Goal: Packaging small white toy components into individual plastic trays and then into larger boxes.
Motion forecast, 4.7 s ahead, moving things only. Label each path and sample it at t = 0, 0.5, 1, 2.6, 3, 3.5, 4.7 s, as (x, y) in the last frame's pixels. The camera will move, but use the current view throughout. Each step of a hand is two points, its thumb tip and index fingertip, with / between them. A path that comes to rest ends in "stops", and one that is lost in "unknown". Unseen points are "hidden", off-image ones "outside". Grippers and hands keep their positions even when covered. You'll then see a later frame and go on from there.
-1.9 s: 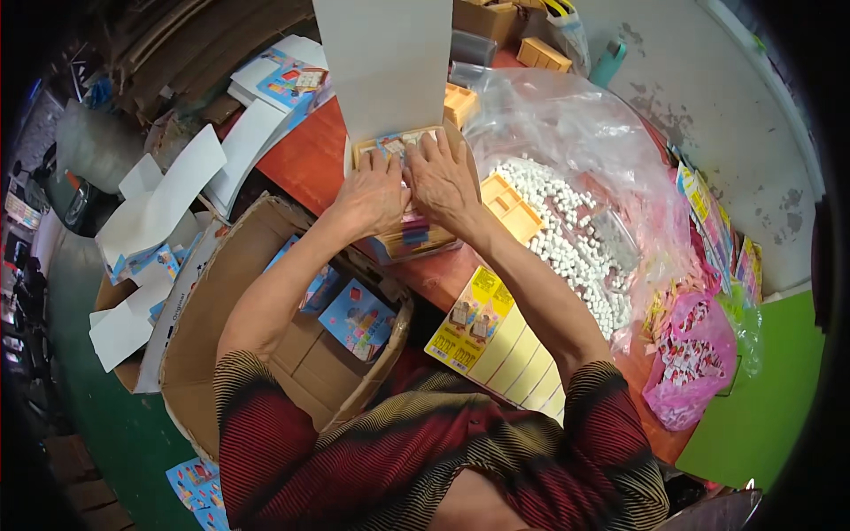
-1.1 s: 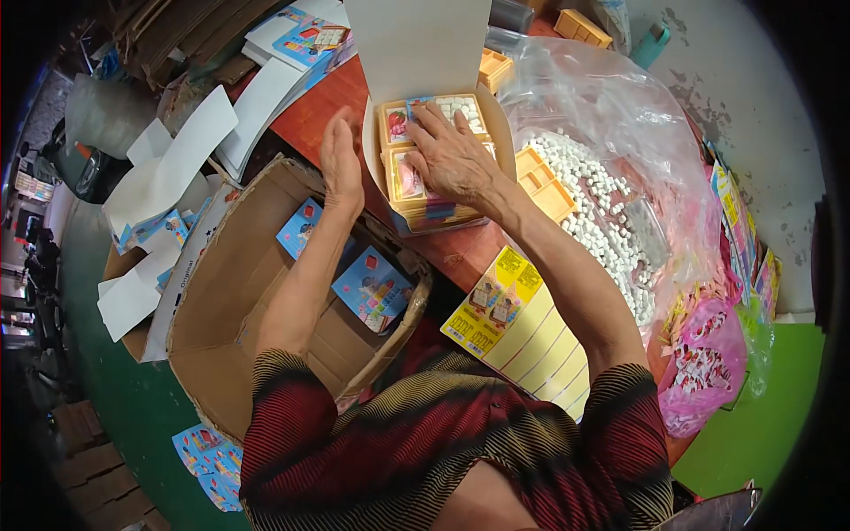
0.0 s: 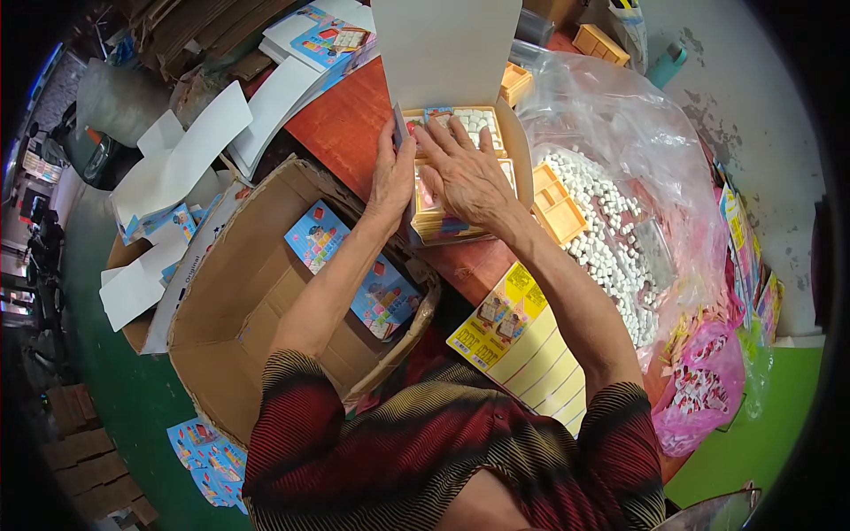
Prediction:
left hand: (412, 137)/(401, 121) (419, 142)/(400, 113) (433, 147)/(425, 115) (461, 157)/(452, 122) (462, 160)/(455, 125) (461, 156)/(452, 121) (426, 203)/(444, 115)
right hand: (430, 171)/(427, 130) (431, 170)/(426, 130) (443, 160)/(434, 122) (512, 143)/(508, 120) (493, 149)/(494, 124) (500, 184)/(493, 125) (500, 192)/(493, 128)

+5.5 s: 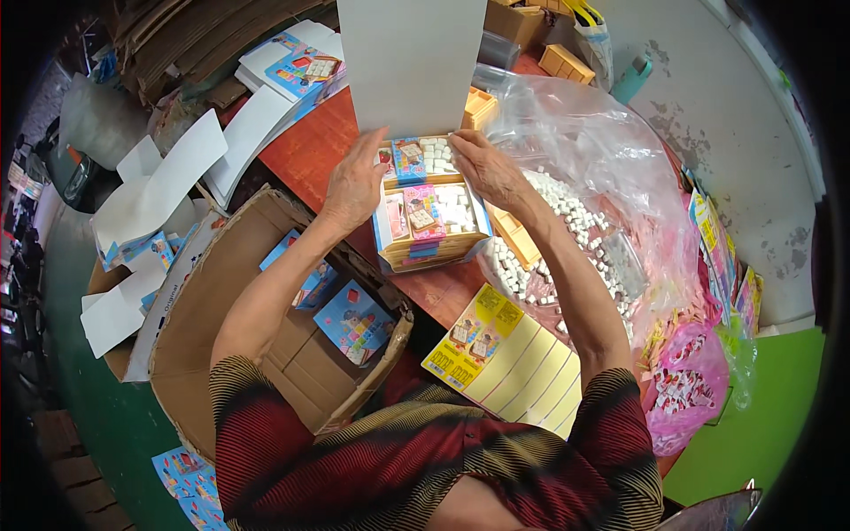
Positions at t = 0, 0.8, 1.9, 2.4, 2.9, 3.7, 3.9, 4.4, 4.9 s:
blue printed display box: (426, 199) (421, 198) (426, 242) (431, 205) (426, 201) (429, 205) (430, 205) (427, 204) (426, 199)
left hand: (383, 165)/(384, 130) (380, 159)/(368, 127) (396, 256)/(376, 200) (383, 211)/(385, 159) (380, 212)/(384, 165) (381, 203)/(382, 157) (382, 206)/(386, 159) (385, 204)/(390, 161) (395, 249)/(378, 212)
right hand: (460, 158)/(455, 142) (456, 152)/(458, 113) (484, 283)/(491, 224) (491, 228)/(506, 159) (493, 221)/(502, 159) (492, 218)/(506, 156) (492, 221)/(507, 159) (465, 212)/(456, 145) (474, 211)/(459, 147)

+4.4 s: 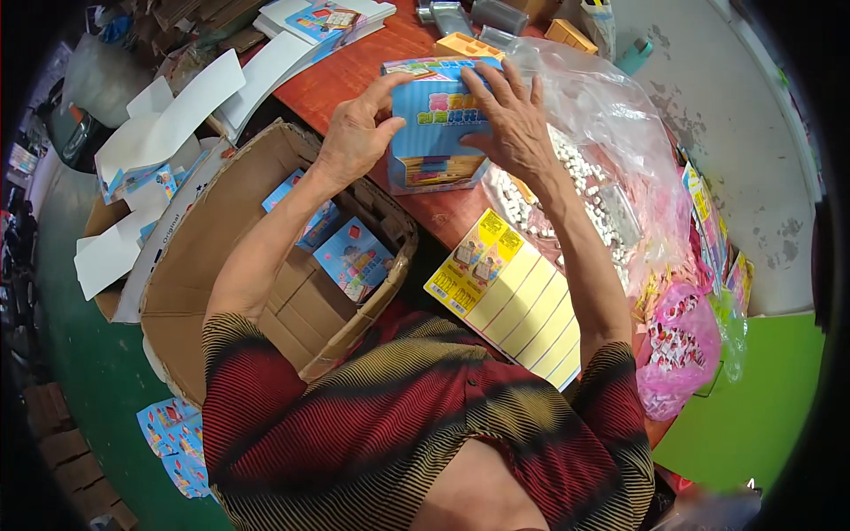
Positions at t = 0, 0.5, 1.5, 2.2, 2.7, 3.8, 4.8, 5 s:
left hand: (401, 123)/(411, 83) (406, 170)/(393, 133) (406, 165)/(401, 143) (412, 167)/(401, 157) (407, 161)/(398, 149) (405, 168)/(393, 147) (404, 181)/(389, 151) (401, 181)/(385, 152)
right hand: (474, 140)/(471, 75) (481, 141)/(473, 78) (479, 140)/(470, 77) (469, 140)/(468, 76) (467, 147)/(460, 83) (480, 156)/(462, 108) (473, 167)/(459, 126) (466, 170)/(452, 131)

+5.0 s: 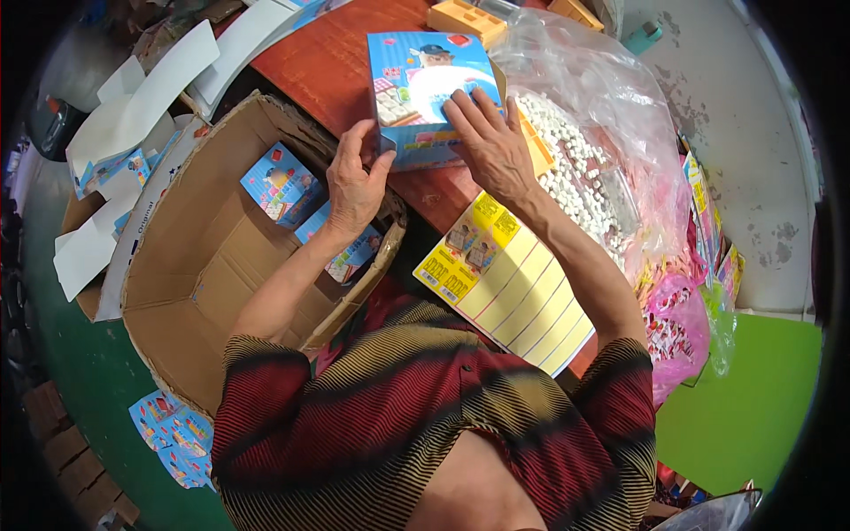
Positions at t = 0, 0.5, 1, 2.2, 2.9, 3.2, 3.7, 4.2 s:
left hand: (392, 157)/(374, 125) (373, 141)/(360, 118) (475, 79)/(487, 76) (494, 86)/(483, 79) (484, 89)/(476, 83) (487, 78)/(477, 74) (472, 47)/(465, 41) (400, 55)/(359, 39)
right hand: (464, 147)/(451, 105) (482, 87)/(482, 56) (505, 87)/(497, 73) (461, 99)/(463, 76) (481, 117)/(467, 92) (482, 129)/(472, 97) (456, 120)/(470, 85) (473, 99)/(473, 81)

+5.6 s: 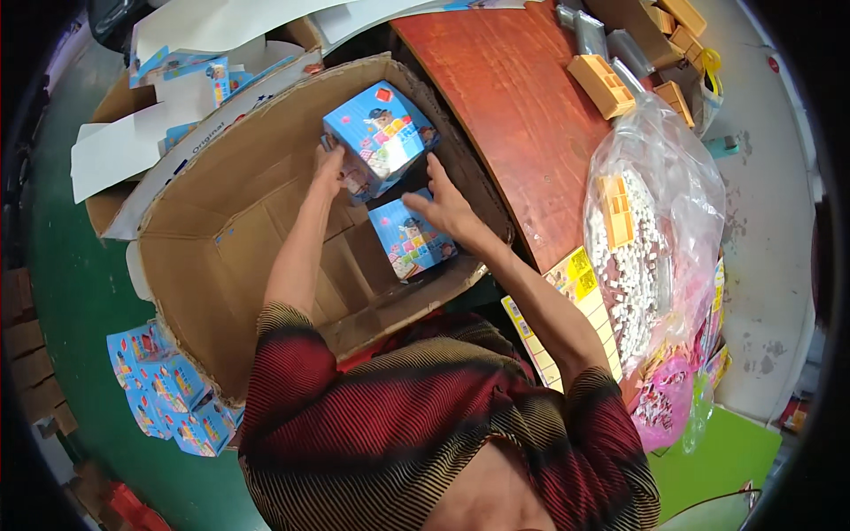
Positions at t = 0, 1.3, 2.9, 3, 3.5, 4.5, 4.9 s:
yellow plastic compartment tray: (615, 210) (615, 210) (609, 197) (610, 199) (627, 206) (678, 244) (618, 228)
left hand: (345, 144)/(316, 150) (579, 263)/(594, 255) (596, 221)/(593, 223) (599, 218)/(596, 218) (607, 210)/(614, 213) (627, 221)/(614, 186) (618, 233)/(610, 222)
right hand: (407, 199)/(434, 155) (609, 344)/(610, 337) (605, 239)/(606, 242) (609, 238)/(607, 242) (609, 237)/(605, 236) (653, 269)/(654, 270) (600, 267)/(607, 270)

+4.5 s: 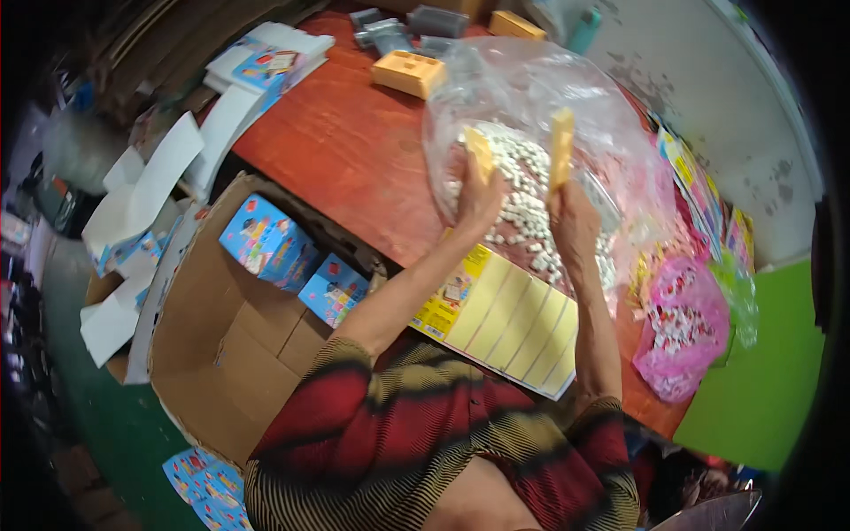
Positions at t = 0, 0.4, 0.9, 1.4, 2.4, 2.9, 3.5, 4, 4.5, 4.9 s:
yellow plastic compartment tray: (560, 153) (495, 184) (447, 183) (451, 173) (504, 189) (506, 178) (520, 193) (516, 197) (514, 201) (512, 204)
yellow plastic compartment tray: (479, 157) (495, 145) (474, 164) (474, 161) (456, 150) (456, 148) (462, 148) (467, 148) stops
handful of small white pieces: hidden hidden hidden hidden (518, 192) (513, 191) (513, 204) (508, 206) (505, 211) (503, 215)
left hand: (499, 172)/(471, 150) (499, 188)/(493, 183) (444, 185)/(444, 178) (448, 181)/(444, 180) (494, 168)/(503, 169) (491, 164)/(511, 164) (503, 170)/(523, 173) (499, 165)/(514, 174) unknown
right hand: (553, 196)/(557, 196) (499, 231)/(509, 229) (495, 152)/(503, 136) (495, 175)/(499, 154) (526, 173)/(520, 175) (525, 178)/(525, 162) (543, 205)/(545, 197) (606, 263)/(606, 258) (597, 297)/(608, 287) (605, 296)/(613, 291)

